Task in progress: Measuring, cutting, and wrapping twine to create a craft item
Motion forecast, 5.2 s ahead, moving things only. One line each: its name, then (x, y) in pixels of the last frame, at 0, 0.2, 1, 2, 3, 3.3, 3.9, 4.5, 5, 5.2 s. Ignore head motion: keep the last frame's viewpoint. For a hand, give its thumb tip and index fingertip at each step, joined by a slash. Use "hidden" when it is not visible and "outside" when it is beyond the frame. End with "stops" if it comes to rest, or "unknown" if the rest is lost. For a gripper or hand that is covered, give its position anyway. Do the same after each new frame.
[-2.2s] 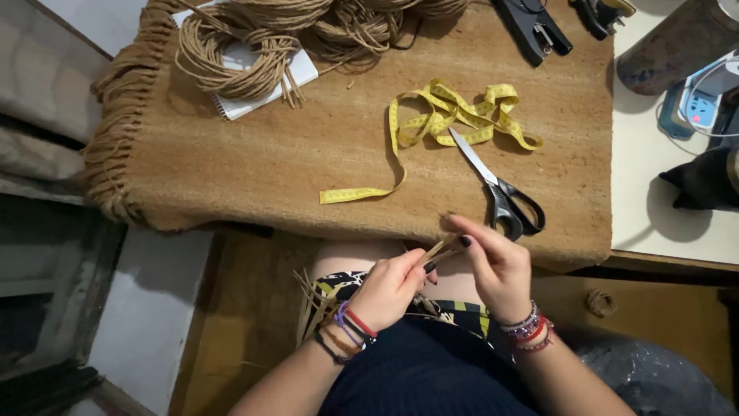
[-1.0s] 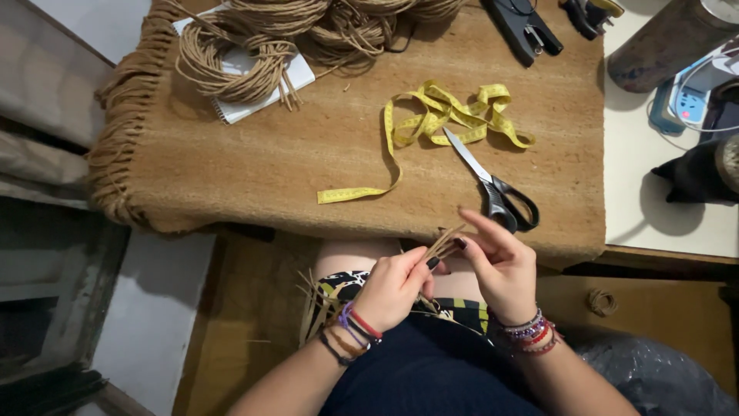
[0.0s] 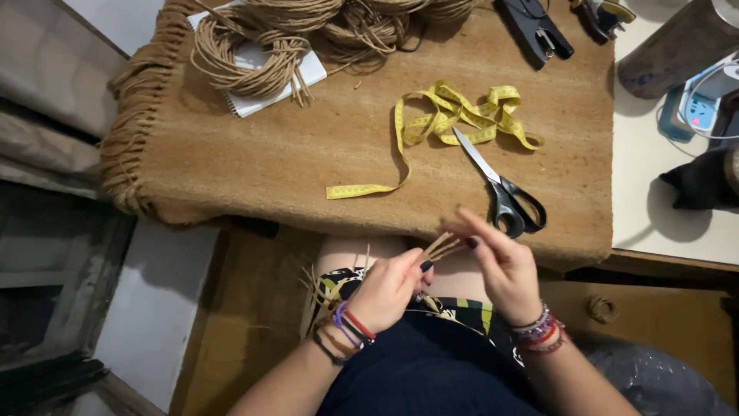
bundle of brown twine strands: (433, 251) (424, 249) (416, 258) (439, 167) (461, 217) (418, 273) (422, 283) (422, 289) (430, 272) (440, 276)
left hand: (424, 266)/(427, 280) (413, 261)/(419, 277) (399, 272)/(401, 286) (323, 235)/(328, 229) (418, 311)/(422, 301) (383, 246)/(376, 249) (409, 300)/(399, 293) (398, 303)/(384, 296) (410, 312)/(402, 306) (365, 249)/(376, 249)
right hand: (464, 238)/(452, 205) (472, 242)/(455, 211) (434, 260)/(435, 219) (544, 200)/(542, 223) (509, 216)/(487, 220) (452, 276)/(434, 310) (441, 288)/(420, 293) (451, 286)/(433, 310) (435, 275)/(430, 283) (507, 252)/(463, 218)

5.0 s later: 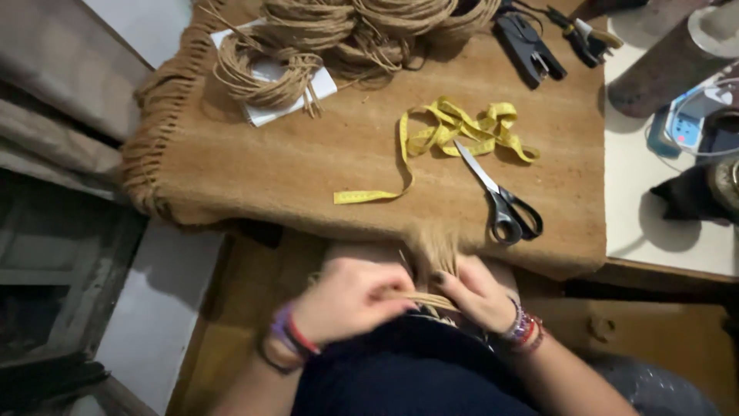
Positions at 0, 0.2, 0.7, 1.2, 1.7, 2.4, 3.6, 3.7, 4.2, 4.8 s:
bundle of brown twine strands: (434, 272) (444, 274) (440, 291) (423, 301) (425, 301) (455, 265) (418, 292) (453, 261) (423, 298) (414, 305)
left hand: (415, 308)/(408, 303) (372, 249)/(383, 249) (390, 255)/(380, 262) (398, 254)/(387, 262) (401, 256)/(385, 261) (391, 246)/(408, 246) (395, 234)/(387, 247) (383, 226)/(394, 231) (430, 286)/(412, 270) (422, 261)/(424, 261)
right hand: (440, 275)/(434, 284) (509, 250)/(467, 218) (502, 317)/(416, 255) (485, 297)/(434, 310) (467, 289)/(430, 327) (507, 281)/(466, 299) (450, 335)/(404, 249) (510, 284)/(476, 258) (432, 339)/(399, 293) (449, 341)/(436, 327)

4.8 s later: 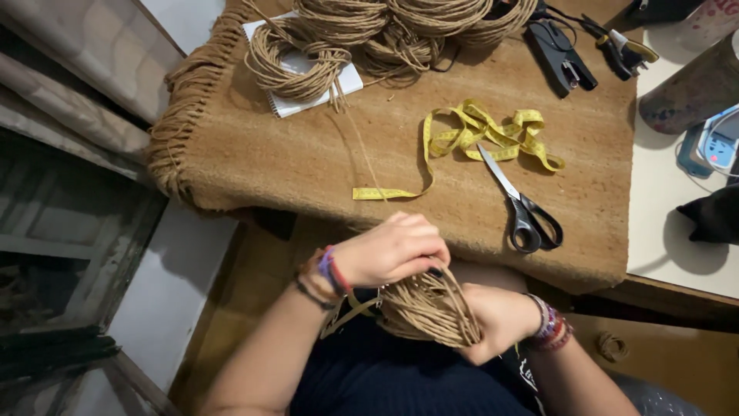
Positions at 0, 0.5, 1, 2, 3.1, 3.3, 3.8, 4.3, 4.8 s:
bundle of brown twine strands: (427, 310) (438, 300) (497, 244) (583, 245) (533, 287) (521, 276) (513, 283) (470, 301) (458, 302)
black-handled scissors: (518, 201) (518, 201) (518, 201) (539, 194) stops
left hand: (440, 266)/(441, 266) (432, 237)/(431, 237) (337, 216)/(348, 214) (327, 218)/(341, 215) (304, 160)/(323, 169) (338, 171)/(356, 189) (343, 168)/(300, 149) (455, 291)/(462, 262) (452, 263)/(470, 265)
right hand: (460, 349)/(448, 334) (463, 327)/(451, 313) (506, 275)/(507, 245) (576, 286)/(594, 258) (531, 322)/(531, 290) (519, 311)/(528, 286) (511, 319)/(513, 287) (489, 326)/(488, 309) (486, 317)/(465, 273)

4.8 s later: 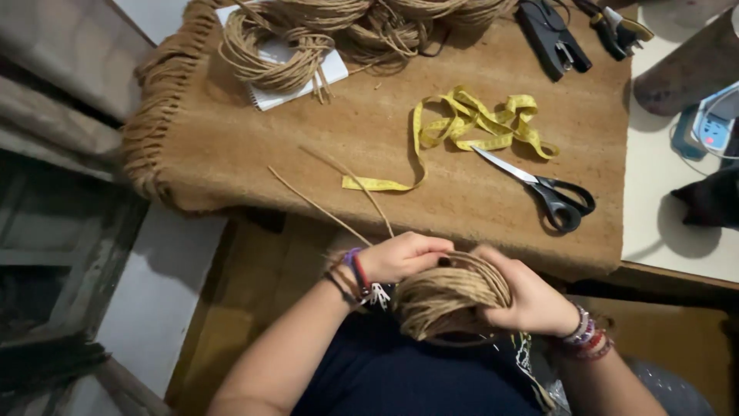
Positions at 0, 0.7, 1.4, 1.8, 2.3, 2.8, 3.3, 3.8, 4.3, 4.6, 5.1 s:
bundle of brown twine strands: (453, 298) (460, 246) (445, 242) (432, 224) (461, 235) (467, 238) (483, 223) (493, 249) (451, 301) (472, 255) (466, 237)
left hand: (445, 258)/(463, 260) (453, 264)/(459, 249) (428, 246)/(426, 236) (433, 227)/(436, 225) (477, 279)/(465, 282) (448, 266)/(466, 282) (426, 282)/(430, 283) (421, 266)/(420, 245) (465, 262)/(472, 267) (393, 211)/(414, 210) (479, 266)/(465, 268)
right hand: (481, 313)/(459, 270) (481, 255)/(482, 228) (452, 275)/(462, 223) (433, 280)/(466, 236) (492, 264)/(521, 223) (498, 252)/(490, 207) (511, 245)/(512, 194) (498, 264)/(493, 225) (480, 298)/(462, 235) (505, 255)/(498, 224) (494, 258)/(493, 206)

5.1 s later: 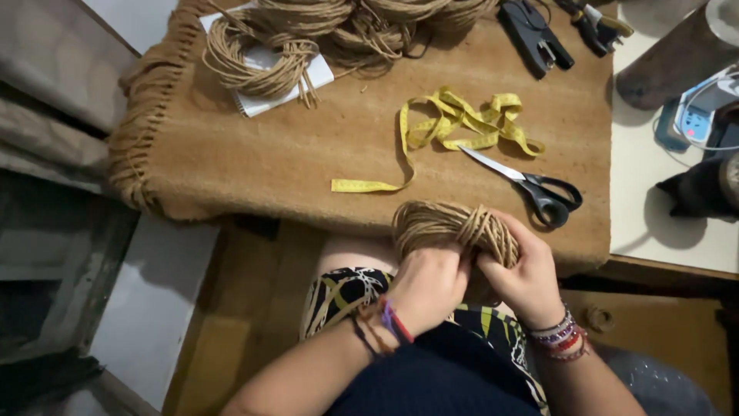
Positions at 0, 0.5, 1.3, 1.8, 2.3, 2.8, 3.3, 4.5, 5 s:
bundle of brown twine strands: (455, 237) (464, 248) (462, 207) (459, 201) (460, 201) (463, 203) (465, 204) (456, 204) (455, 205)
left hand: (468, 265)/(456, 267) (458, 262)/(466, 280) (433, 240)/(438, 231) (408, 267)/(457, 267) (436, 237)/(444, 253) (433, 226)/(435, 238) (424, 224)/(438, 231) (418, 197)/(408, 224) (415, 211)/(404, 237)
right hand: (483, 257)/(480, 205) (491, 262)/(476, 191) (463, 247)/(501, 172) (461, 238)/(494, 191) (490, 218)/(500, 199) (490, 214)/(500, 220) (479, 209)/(492, 227) (461, 244)/(478, 220) (469, 213)/(473, 216)

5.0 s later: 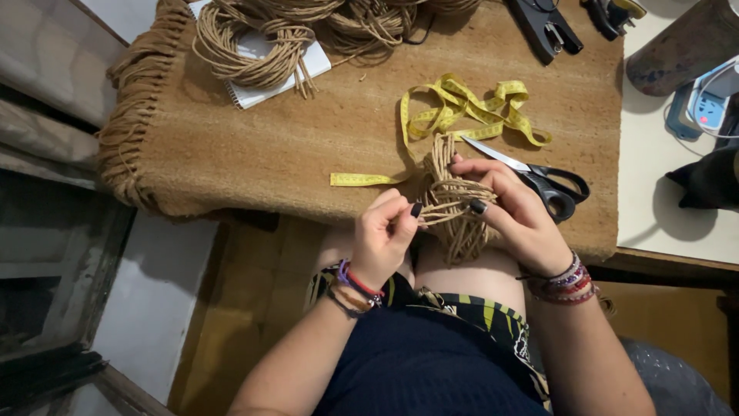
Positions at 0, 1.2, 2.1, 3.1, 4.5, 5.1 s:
left hand: (415, 205)/(403, 231) (405, 203)/(393, 229) (426, 223)/(412, 243) (435, 219)/(424, 197) (472, 233)/(446, 205) (451, 220)/(444, 218)
right hand: (470, 206)/(475, 209) (465, 222)/(478, 218) (475, 196)/(474, 209) (465, 217)/(456, 215) (470, 214)/(470, 209) (464, 209)/(461, 211)

